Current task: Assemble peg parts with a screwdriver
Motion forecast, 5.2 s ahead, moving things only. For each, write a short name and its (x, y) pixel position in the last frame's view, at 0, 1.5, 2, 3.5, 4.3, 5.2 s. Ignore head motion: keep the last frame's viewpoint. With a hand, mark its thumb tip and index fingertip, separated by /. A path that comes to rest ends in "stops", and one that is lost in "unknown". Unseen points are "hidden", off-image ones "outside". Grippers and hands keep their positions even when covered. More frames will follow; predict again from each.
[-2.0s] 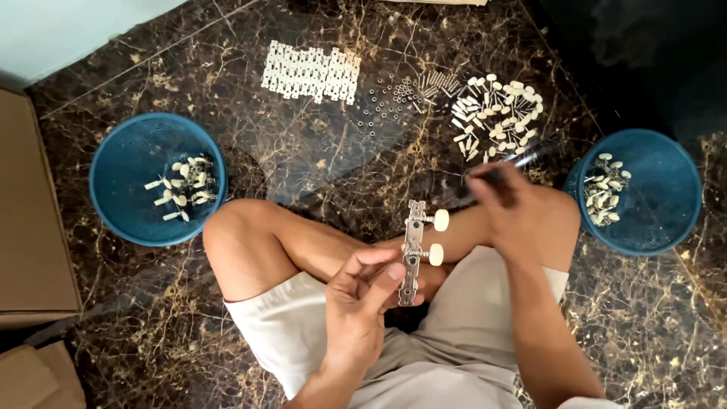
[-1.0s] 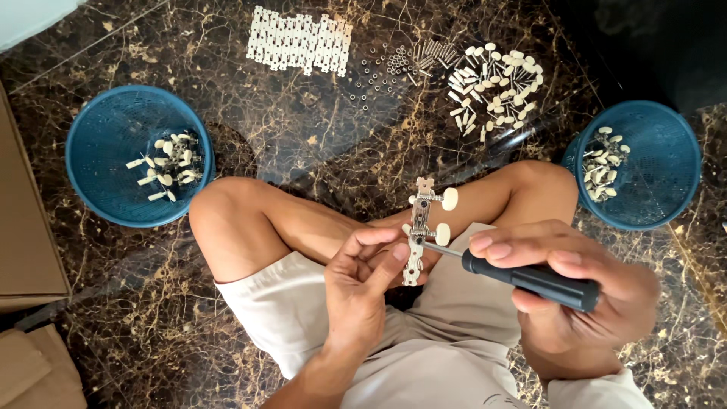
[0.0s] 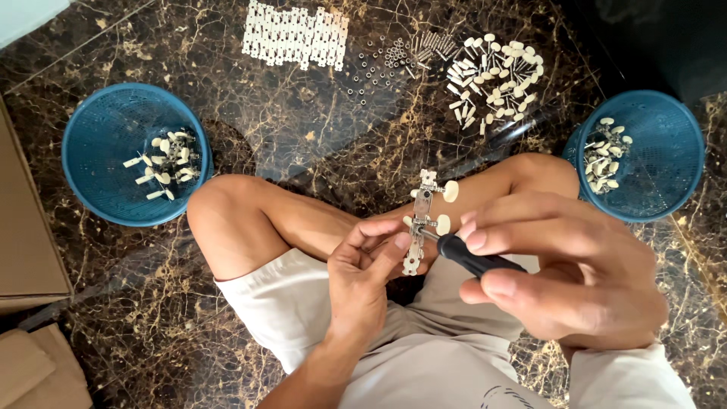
black-handled screwdriver: (471, 258) (467, 274) (469, 266) (465, 278) (467, 295) (459, 279)
left hand: (404, 239)/(396, 227) (412, 243)/(408, 214) (425, 243)/(426, 224) (405, 243)/(399, 220) (410, 244)/(403, 225) (411, 241)/(405, 222)
right hand: (459, 279)/(488, 278) (460, 302)/(472, 284) (457, 287)/(466, 279) (511, 351)/(514, 340) (482, 362)/(505, 358) (487, 339)/(493, 332)

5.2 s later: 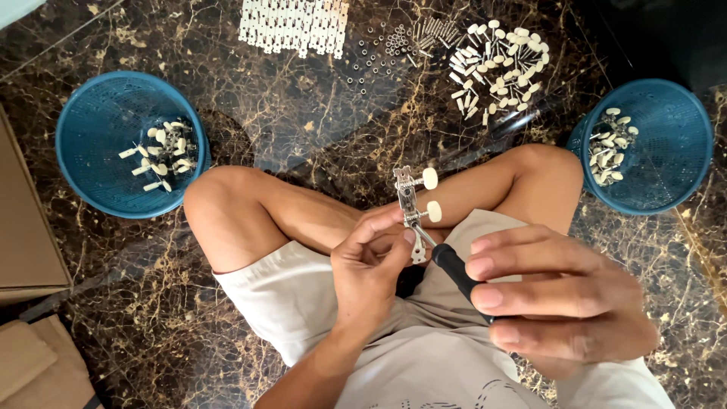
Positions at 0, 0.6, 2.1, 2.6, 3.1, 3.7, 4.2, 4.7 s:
metal tuner plate with cream pegs: (410, 215) (411, 214) (400, 209) (403, 210) (406, 210) (404, 209) (392, 202) (371, 188)
black-handled screwdriver: (459, 274) (457, 276) (466, 274) (470, 273) (471, 275) (465, 274) (449, 267) (445, 241)
left hand: (410, 234)/(404, 214) (410, 235)/(405, 213) (399, 231)/(391, 210) (403, 233)/(395, 211) (405, 233)/(397, 212) (402, 233)/(395, 210) (393, 223)/(385, 203) (372, 212)/(364, 192)
right hand: (487, 335)/(494, 329) (483, 338)/(487, 333) (505, 338)/(508, 328) (484, 321)/(516, 319) (500, 337)/(511, 332) (481, 327)/(503, 332) (480, 329)/(491, 322) (457, 277)/(474, 270)

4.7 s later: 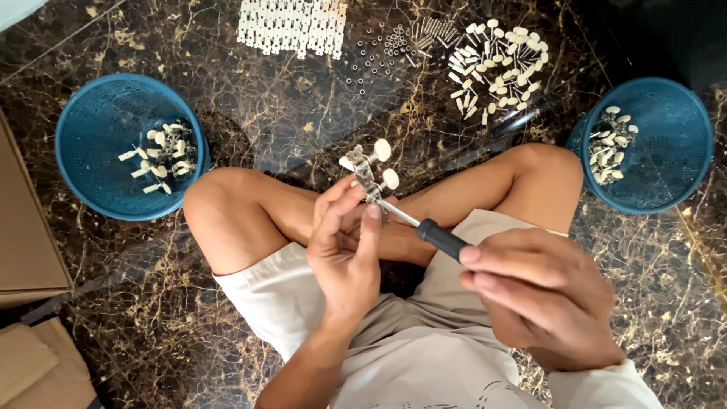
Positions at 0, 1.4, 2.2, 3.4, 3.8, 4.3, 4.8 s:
metal tuner plate with cream pegs: (371, 189) (371, 205) (371, 202) (372, 202) (371, 202) (358, 185) (400, 223)
black-handled screwdriver: (446, 241) (437, 240) (440, 243) (452, 256) (448, 255) (468, 251) (536, 210)
left hand: (373, 212)/(365, 192) (329, 201)/(349, 199) (331, 193)/(345, 201) (325, 193)/(346, 198) (323, 196)/(345, 202) (315, 180)/(330, 179) (381, 207)/(398, 201)
right hand: (458, 277)/(476, 270) (444, 253)/(399, 231) (422, 255)/(394, 228) (421, 250)/(398, 227) (424, 249)/(401, 234) (417, 242)/(395, 207) (442, 200)/(430, 189)

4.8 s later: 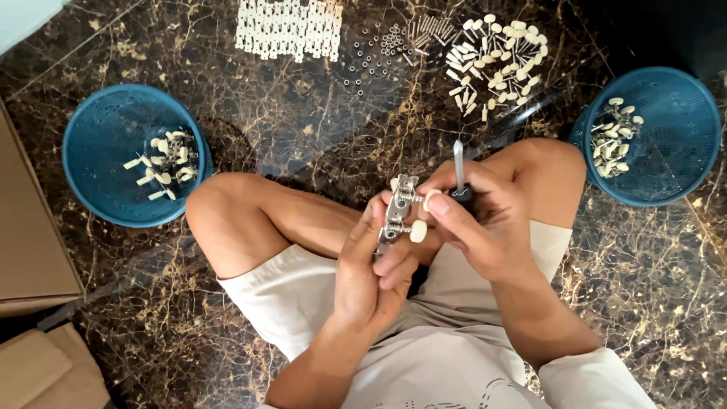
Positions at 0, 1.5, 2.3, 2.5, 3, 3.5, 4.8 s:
metal tuner plate with cream pegs: (394, 220) (411, 228) (370, 205) (366, 200) (359, 201) (351, 207) (352, 204)
black-handled screwdriver: (461, 197) (459, 170) (414, 144) (407, 142) (404, 143) (401, 151) (401, 151)
left hand: (376, 205)/(393, 198) (412, 248)/(418, 218) (376, 212)/(380, 203) (371, 207)/(377, 196) (360, 207)/(367, 196) (354, 218)/(357, 199) (363, 233)/(349, 208)
right hand: (433, 196)/(422, 185) (446, 194)/(436, 186) (408, 150)/(406, 139) (401, 149)/(404, 143) (396, 152)/(403, 139) (443, 104)/(452, 101) (480, 72)/(475, 62)

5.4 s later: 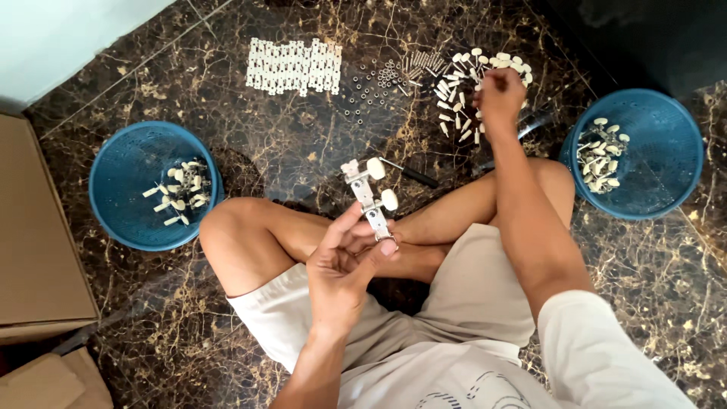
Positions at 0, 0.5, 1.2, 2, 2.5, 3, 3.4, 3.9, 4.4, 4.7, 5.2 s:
metal tuner plate with cream pegs: (371, 209) (384, 216) (385, 219) (379, 219) (383, 218) (383, 220) (383, 223) (383, 218) (381, 219) (385, 226) (386, 225)
cream-knobbed worm peg: hidden (422, 244) (403, 253) (392, 252) (397, 256) (400, 258) (401, 258) (406, 255) (399, 254) (404, 262) (410, 261)
left hand: (389, 250)/(360, 206) (396, 263)/(377, 215) (391, 269)/(374, 222) (384, 267)/(365, 227) (382, 269)/(380, 247) (388, 271)/(386, 251) (389, 270)/(388, 256) (387, 266)/(385, 248) (386, 266)/(385, 247) (393, 274)/(396, 262) (395, 280)/(385, 251)
right hand: (487, 82)/(485, 74) (424, 251)/(431, 232) (401, 261)/(410, 249) (400, 261)/(389, 243) (402, 261)/(391, 246) (405, 260)/(395, 245) (407, 264)/(396, 247) (414, 260)/(411, 244) (408, 257)/(400, 243) (411, 269)/(401, 252) (414, 265)/(413, 252)

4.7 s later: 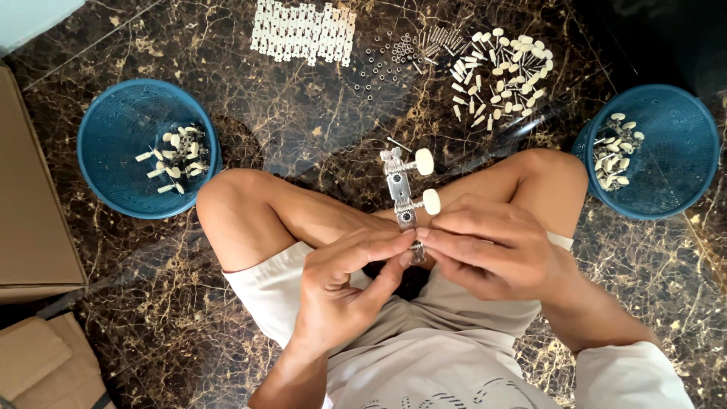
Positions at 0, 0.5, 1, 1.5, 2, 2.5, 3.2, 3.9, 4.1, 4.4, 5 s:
metal tuner plate with cream pegs: (403, 204) (404, 204) (414, 204) (424, 206) (430, 222) (422, 220) (411, 234) (406, 225) (405, 223) (413, 212) (393, 222)
cream-knobbed worm peg: (421, 244) (429, 244) (439, 245) (440, 252) (448, 268) (448, 265) (436, 262) (430, 262) (427, 264) hidden hidden
left hand: (408, 256)/(413, 243) (410, 262)/(401, 231) (423, 273)/(398, 215) (418, 264)/(406, 218) (424, 271)/(422, 265) (416, 281)/(417, 267) (408, 272)/(413, 254) (408, 270)/(415, 260) (413, 278)/(415, 263) (417, 266)/(416, 254) (391, 233)/(394, 217)
right hand: (429, 252)/(419, 233) (432, 248)/(434, 233) (443, 251)/(452, 236) (449, 257)/(456, 211) (441, 279)/(443, 215) (439, 269)/(451, 228) (436, 262)/(441, 246) (425, 270)/(426, 244) (423, 272)/(426, 248) (415, 267)/(424, 243) (411, 255)/(398, 244)

